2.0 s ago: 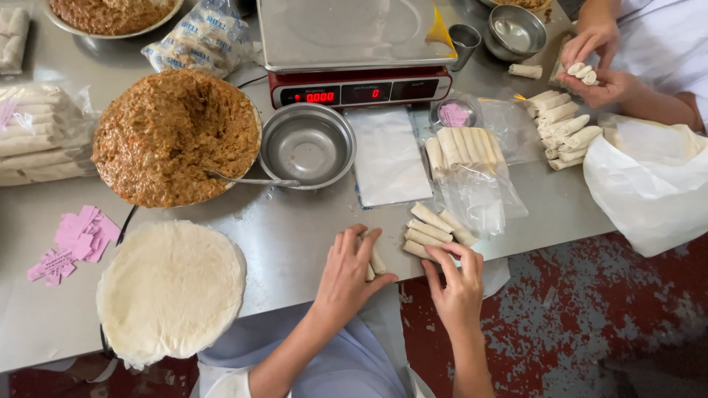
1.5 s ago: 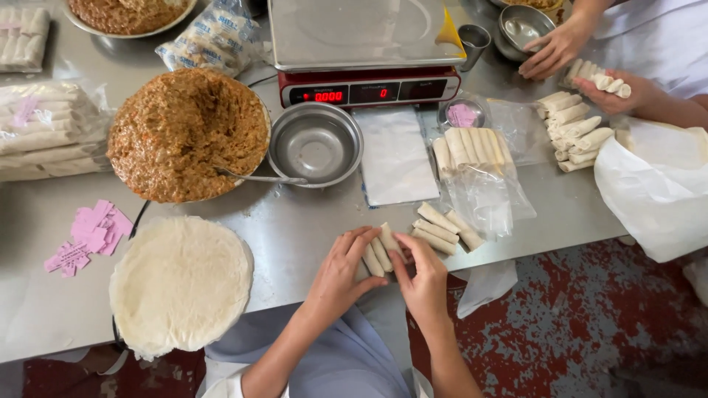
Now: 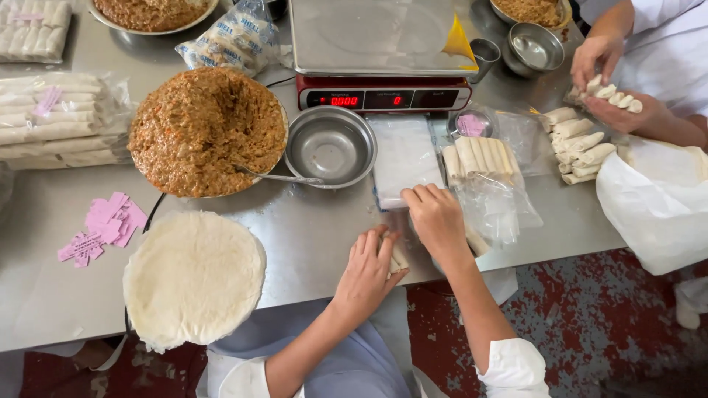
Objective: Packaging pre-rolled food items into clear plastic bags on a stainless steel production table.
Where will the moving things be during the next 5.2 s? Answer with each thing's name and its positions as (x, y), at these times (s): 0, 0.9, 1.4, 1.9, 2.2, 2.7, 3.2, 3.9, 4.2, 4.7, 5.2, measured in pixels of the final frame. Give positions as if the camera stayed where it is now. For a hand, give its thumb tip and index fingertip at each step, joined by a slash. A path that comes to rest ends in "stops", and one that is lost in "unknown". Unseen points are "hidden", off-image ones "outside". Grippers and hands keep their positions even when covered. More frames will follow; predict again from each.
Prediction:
clear plastic bag: (406, 164) (422, 240) (417, 251) (374, 252) (310, 265) (255, 303) (245, 262) (281, 252) (284, 256) (290, 249) (293, 265)
clear plastic bag: hidden (430, 252) (440, 257) (425, 272) stops
left hand: (405, 273)/(396, 238) (430, 264)/(398, 212) (380, 269)/(378, 218) (346, 259)/(344, 251) (277, 265)/(275, 271) (266, 302)/(244, 312) (293, 289)/(292, 291) (317, 285)/(333, 275) (328, 274)/(351, 290) (351, 273)/(341, 261) (406, 311)/(405, 288)
right hand: (412, 200)/(407, 198) (447, 189)/(434, 187) (491, 204)/(482, 189) (471, 223)/(478, 200) (409, 244)/(419, 219) (258, 305)/(262, 300) (314, 281)/(338, 275) (339, 295)/(323, 297) (341, 291)/(327, 285) (294, 263)/(296, 244) (301, 278)/(280, 247)

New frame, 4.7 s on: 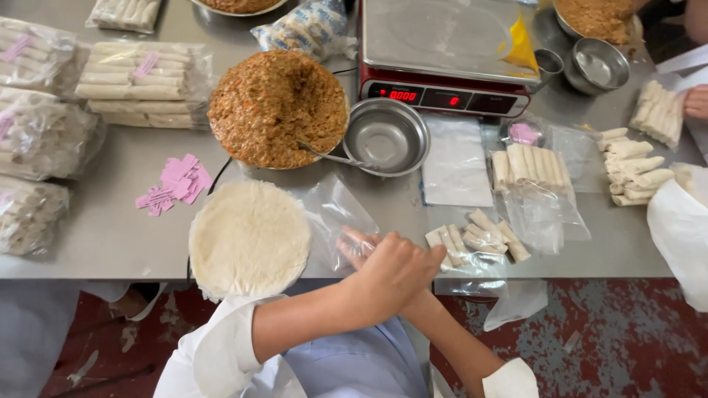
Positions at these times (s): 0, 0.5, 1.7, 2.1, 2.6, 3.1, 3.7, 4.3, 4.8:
bunch of three spring rolls: (448, 247) (448, 247) (448, 247) (448, 247) (440, 247) (432, 267) (425, 265) (424, 271) (440, 261)
clear plastic bag: (341, 227) (348, 240) (363, 255) (361, 254) (360, 251) (352, 240) (352, 240) (352, 240) (359, 254)
clear plastic bag: (471, 263) (471, 263) (513, 125) (456, 160) stops
left hand: (394, 258)/(385, 245) (450, 299)/(451, 277) (360, 264)/(361, 235) (359, 259)/(360, 234) (358, 263)/(366, 230) (437, 261)/(439, 219) (434, 266)/(450, 237) (428, 255)/(438, 231) (409, 248)/(413, 237)
right hand: (340, 241)/(342, 225) (345, 256)/(334, 223) (522, 176)/(503, 169) (493, 221)/(482, 191) (427, 252)/(461, 233) (424, 277)/(450, 245) (439, 276)/(446, 256) (408, 287)/(436, 244) (434, 268)/(451, 244)

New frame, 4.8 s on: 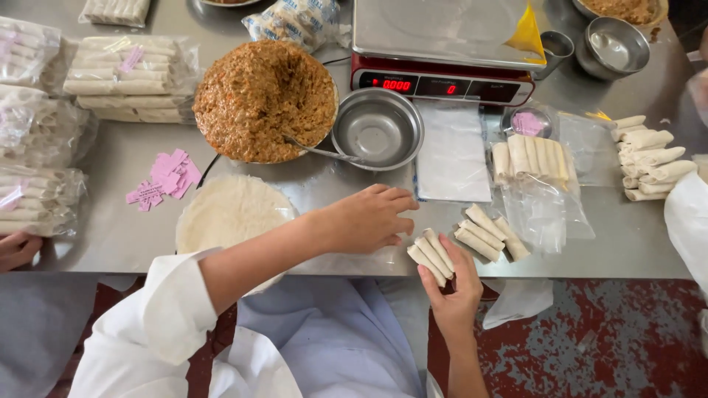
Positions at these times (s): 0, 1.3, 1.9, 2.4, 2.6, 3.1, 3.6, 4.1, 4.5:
bunch of three spring rolls: (433, 258) (400, 273) (376, 274) (362, 253) (352, 252) (351, 261) (352, 260) (337, 253) (337, 253)
second bunch of spring rolls: (481, 233) (481, 233) (481, 233) (481, 233) (481, 233) (481, 233) (480, 234) (474, 241) (424, 251)
clear plastic bag: (348, 250) (355, 291) (370, 285) (375, 256) (365, 253) (368, 249) (375, 247) (367, 241) (367, 241)
left hand: (399, 244)/(404, 232) (446, 283)/(434, 271) (461, 301)/(454, 288) (386, 224)/(406, 211) (367, 224)/(376, 212) (360, 276)/(355, 229) (370, 281)/(358, 228) (459, 289)/(458, 240) (429, 239)/(435, 232)
right hand: (423, 266)/(441, 241) (408, 285)/(426, 288) (408, 280)/(397, 249) (369, 274)/(364, 235) (360, 277)/(353, 234) (350, 279)/(348, 242) (475, 247)/(490, 226) (469, 248)/(484, 242) (480, 235)/(487, 221)

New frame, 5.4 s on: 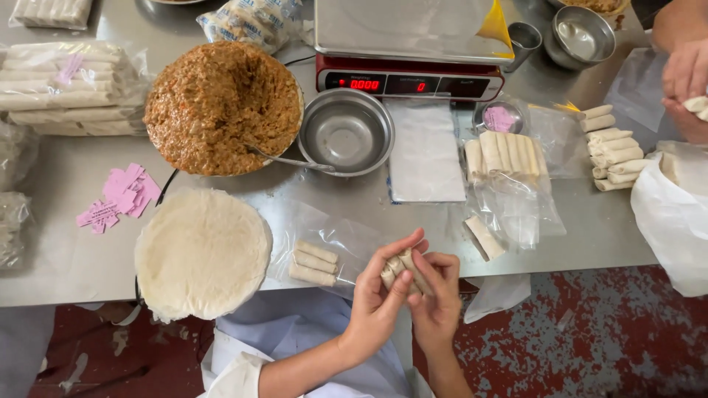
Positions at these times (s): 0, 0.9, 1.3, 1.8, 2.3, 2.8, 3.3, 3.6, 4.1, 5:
bunch of three spring rolls: (313, 264) (313, 264) (313, 264) (313, 264) (313, 264) (313, 264) (313, 264) (317, 256) (312, 254) (438, 272)
second bunch of spring rolls: (404, 272) (426, 293) (373, 266) (347, 258) (343, 244) (323, 239) (327, 238) (309, 225) (303, 222) (404, 237)
clear plastic bag: (330, 252) (329, 251) (336, 264) (326, 261) (323, 252) (324, 252) (326, 252) (327, 241) (319, 236) (406, 241)
single spring roll: hidden hidden hidden hidden hidden hidden hidden (312, 214) (305, 211) (397, 225)
left hand: (409, 272)/(415, 239) (395, 279)/(392, 284) (386, 230)/(380, 217) (378, 232)/(375, 228) (381, 217)/(377, 218) (385, 222)/(382, 224) (350, 208)/(349, 209) (299, 245)/(285, 203) (290, 233)/(275, 195) (301, 268)/(298, 229)
right hand: (413, 295)/(417, 256) (414, 300)/(425, 273) (365, 289)/(370, 247) (344, 282)/(357, 246) (351, 258)/(366, 233) (369, 261)/(350, 238) (361, 254)/(350, 238) (334, 254)/(333, 230) (336, 243)/(330, 212) (437, 224)/(388, 201)

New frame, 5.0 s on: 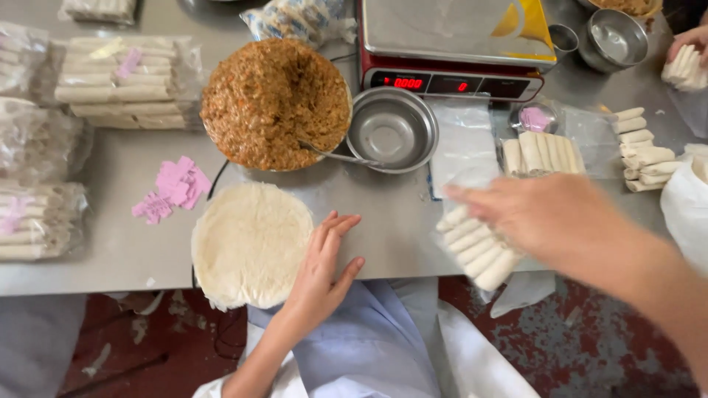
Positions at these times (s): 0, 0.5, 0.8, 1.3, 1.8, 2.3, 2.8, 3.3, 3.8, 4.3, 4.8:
bunch of three spring rolls: (489, 263) (377, 266) (381, 268) (377, 272) (366, 266) (367, 257) (363, 255) (350, 251) (347, 251) (344, 251) (347, 244)
second bunch of spring rolls: (464, 229) (383, 233) (387, 248) (375, 241) (383, 249) (372, 225) (366, 222) stops
clear plastic bag: (478, 232) (402, 248) (412, 254) (399, 258) (399, 258) (390, 245) (388, 241) (376, 245) (389, 250) (374, 256) (383, 251)
single spring roll: (455, 218) (385, 224) hidden hidden hidden (373, 215) stops
left hand: (358, 257)/(356, 220) (360, 232)/(366, 204) (447, 210)/(452, 207) (444, 238)/(444, 236) (420, 212)/(423, 213) (354, 233)/(346, 201) (352, 233)/(345, 199) (353, 256)/(344, 221) (391, 267)/(378, 216) (417, 341)/(411, 327) (371, 264)/(375, 254)
right hand: (496, 217)/(445, 194) (469, 231)/(440, 209) (467, 231)/(421, 239) (416, 276)/(395, 243) (425, 271)/(409, 231) (408, 266)/(394, 228) (409, 271)/(396, 258) (375, 291)/(357, 274) (421, 264)/(392, 247) (425, 267)/(395, 249) (500, 319)/(480, 300)

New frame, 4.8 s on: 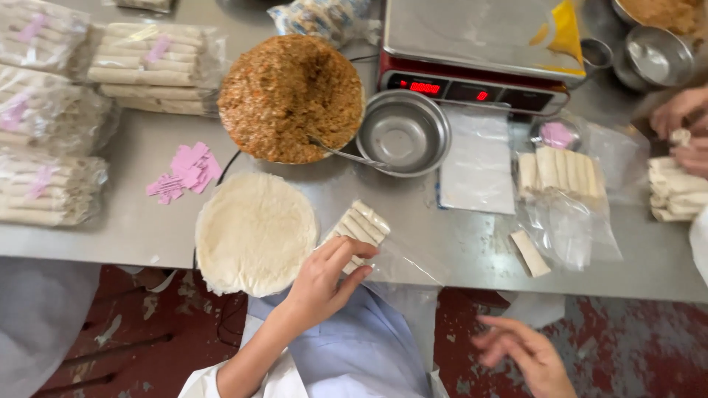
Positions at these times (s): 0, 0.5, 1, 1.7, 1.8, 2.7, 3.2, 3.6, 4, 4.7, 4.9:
bunch of three spring rolls: (346, 243) (353, 245) (353, 256) (359, 265) (357, 268) (356, 276) (334, 263) stops
second bunch of spring rolls: (365, 223) (369, 226) (368, 228) (370, 240) (367, 241) (361, 252) (345, 238) stops
single spring roll: (371, 217) (375, 222) (372, 221) (373, 231) (369, 232) (373, 239) (493, 258) (424, 257) (408, 275) (407, 287) (405, 281)
left hand: (368, 266)/(373, 256) (370, 263)/(379, 250) (344, 226)/(356, 202) (359, 219)/(367, 226) (346, 216)/(366, 216) (335, 219)/(343, 203) (409, 256)/(423, 253) (414, 251)/(439, 253) (400, 257)/(407, 288) (397, 286)/(421, 280) (400, 289)/(413, 275)
right hand: (499, 339)/(482, 317) (497, 338)/(495, 333) (396, 282)/(381, 260) (385, 265)/(383, 234) (389, 263)/(382, 243) (402, 271)/(381, 248) (489, 299)/(489, 277) (428, 304)/(421, 289) (419, 286)/(406, 259) (427, 302)/(427, 286) (426, 294)/(429, 277)

